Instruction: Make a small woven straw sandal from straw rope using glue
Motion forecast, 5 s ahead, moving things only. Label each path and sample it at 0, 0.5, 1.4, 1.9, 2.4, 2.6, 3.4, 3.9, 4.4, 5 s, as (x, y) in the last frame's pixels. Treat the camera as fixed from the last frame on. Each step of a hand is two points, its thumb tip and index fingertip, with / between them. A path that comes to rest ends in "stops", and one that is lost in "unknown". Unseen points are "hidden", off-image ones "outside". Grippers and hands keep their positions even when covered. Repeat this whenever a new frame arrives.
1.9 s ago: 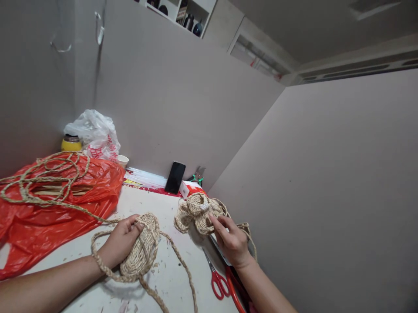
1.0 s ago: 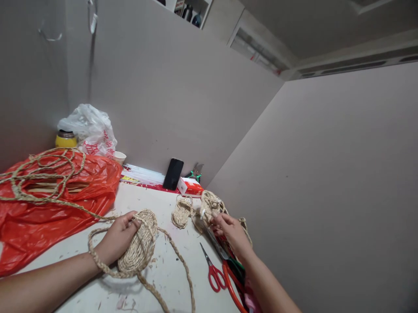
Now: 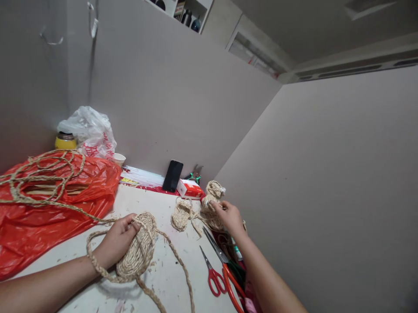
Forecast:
woven straw sole: (138, 246) (139, 246) (138, 248) (132, 252) (127, 275) (130, 278) (133, 273) (133, 268) (131, 247) (131, 239)
long braided straw rope: (89, 237) (90, 237) (90, 239) (84, 245) (88, 248) (90, 249) (89, 250) (89, 250) (85, 251) (83, 249)
miniature straw sandal: (181, 214) (181, 214) (202, 199) (198, 205) stops
left hand: (144, 223)/(141, 228) (144, 222)/(142, 228) (144, 223)/(141, 230) (142, 223)/(142, 229) (147, 238)/(155, 243) (149, 243)/(157, 248) (156, 249)/(154, 243) (153, 239)/(152, 245) (141, 220)/(139, 229) (137, 212)/(136, 218)
right hand: (212, 201)/(216, 208) (203, 206)/(202, 201) (214, 189)/(215, 184) (151, 228)/(146, 229) (148, 237)/(140, 225) (148, 235)/(140, 234) (152, 230)/(151, 228) (151, 228)/(146, 226) (162, 221)/(157, 224) (151, 223)/(148, 223)

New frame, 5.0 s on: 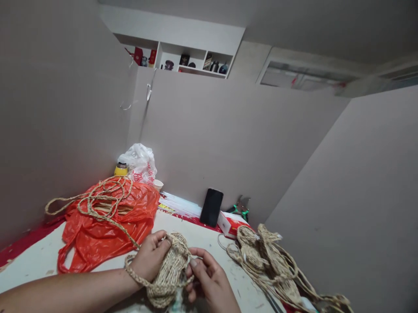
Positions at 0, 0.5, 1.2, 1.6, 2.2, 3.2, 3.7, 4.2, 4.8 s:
woven straw sole: (170, 270) (170, 273) (171, 278) (173, 280) (175, 283) (179, 288) (173, 271) (173, 274) (172, 276)
long braided straw rope: (129, 265) (128, 267) (128, 267) (128, 269) (126, 275) (125, 285) (126, 269) stops
left hand: (177, 238)/(174, 246) (178, 241)/(173, 250) (181, 244)/(176, 251) (182, 246)/(182, 245) (178, 248)/(182, 240) (183, 252)/(183, 238) (178, 241)/(176, 238) (176, 245)/(178, 242) (177, 247)/(182, 244)
right hand: (191, 255)/(187, 256) (189, 257)/(190, 260) (191, 259)/(191, 263) (194, 261)/(192, 268) (195, 263)/(191, 266) (196, 265)/(193, 265) (192, 254)/(189, 264) (184, 258)/(186, 266) (182, 261)/(183, 264)

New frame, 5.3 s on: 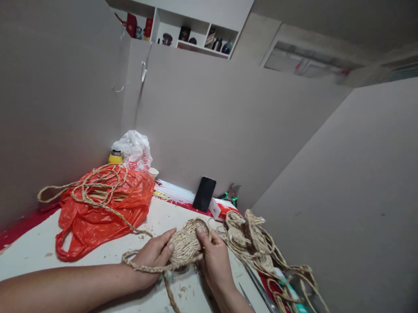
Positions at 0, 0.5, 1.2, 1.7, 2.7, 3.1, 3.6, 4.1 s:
woven straw sole: (187, 243) (198, 232) (168, 247) (158, 234) (154, 224) stops
long braided straw rope: (126, 259) (141, 259) (144, 289) (141, 271) (157, 285) (145, 285) (147, 282) (146, 288)
left hand: (174, 247)/(179, 230) outside (175, 229)/(172, 231) (162, 214)/(158, 203) (183, 246)/(185, 257) (184, 244)/(184, 256) (179, 242)/(177, 253) (180, 246)/(181, 262)
right hand: (198, 228)/(196, 225) (211, 223)/(210, 223) (183, 239)/(184, 231) (192, 235)/(195, 235) (185, 244)/(183, 247) (199, 232)/(197, 242) (194, 234)/(194, 244) (199, 230)/(201, 244)

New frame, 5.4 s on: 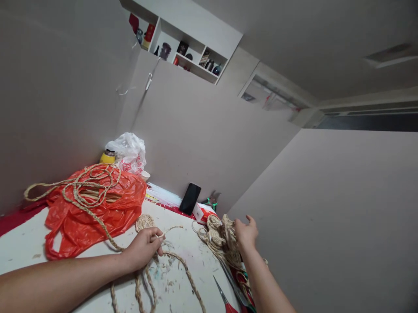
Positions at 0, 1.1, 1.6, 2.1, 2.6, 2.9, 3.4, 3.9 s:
long braided straw rope: (140, 276) (144, 276) (144, 276) (144, 277) (143, 278) (144, 275) (147, 273) (148, 272)
straw sandal with white decoration: (230, 235) (228, 227) (219, 225) (214, 216) (201, 212) (200, 213) (205, 215) (197, 219)

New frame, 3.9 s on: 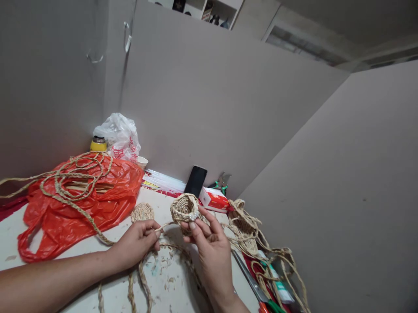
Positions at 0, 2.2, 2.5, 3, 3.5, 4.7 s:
long braided straw rope: (137, 271) (117, 279) (120, 272) (125, 270) (126, 266) (132, 265)
straw sandal with white decoration: (185, 211) (163, 237) (163, 243) (182, 226) (228, 208) (230, 210)
left hand: (164, 231)/(163, 238) (161, 232)/(155, 237) (164, 235)/(163, 239) (161, 223)/(162, 231) (163, 227)/(160, 234) (163, 225)/(160, 230)
right hand: (193, 221)/(199, 208) (207, 247)/(211, 226) (176, 230)/(171, 219) (195, 216)/(192, 209) (238, 201)/(235, 193) (180, 228)/(175, 225)

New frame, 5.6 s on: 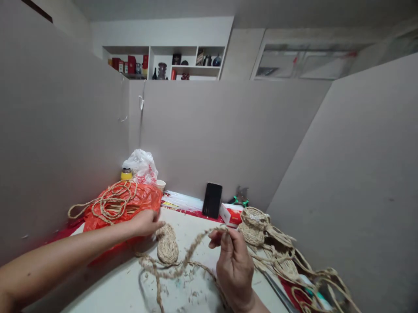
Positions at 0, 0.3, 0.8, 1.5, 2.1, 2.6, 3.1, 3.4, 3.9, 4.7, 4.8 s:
woven straw sole: (167, 244) (169, 244) (185, 239) (191, 238) (175, 220) (178, 222) (181, 223) (183, 224) stops
long braided straw rope: (171, 274) (173, 266) (223, 255) (217, 262) (212, 262) (197, 284) (212, 269) (217, 269) (217, 268) (228, 267) (228, 266)
left hand: (166, 224)/(156, 226) (173, 238)/(168, 226) (189, 222)/(185, 218) (194, 234)/(195, 241) (178, 215)/(179, 220) (185, 225)/(182, 220) (187, 229)/(186, 222) (190, 235)/(191, 224) (192, 236)/(192, 226) (192, 232)/(192, 224) (191, 232)/(192, 225)
right hand: (223, 235)/(216, 231) (211, 241)/(204, 232) (208, 229)/(200, 228) (197, 230)/(196, 241) (188, 239)/(187, 247) (176, 279)/(184, 289) (191, 237)/(192, 252) (193, 237)/(192, 250) (194, 238)/(194, 255) (203, 235)/(201, 255) (205, 232)/(201, 247)

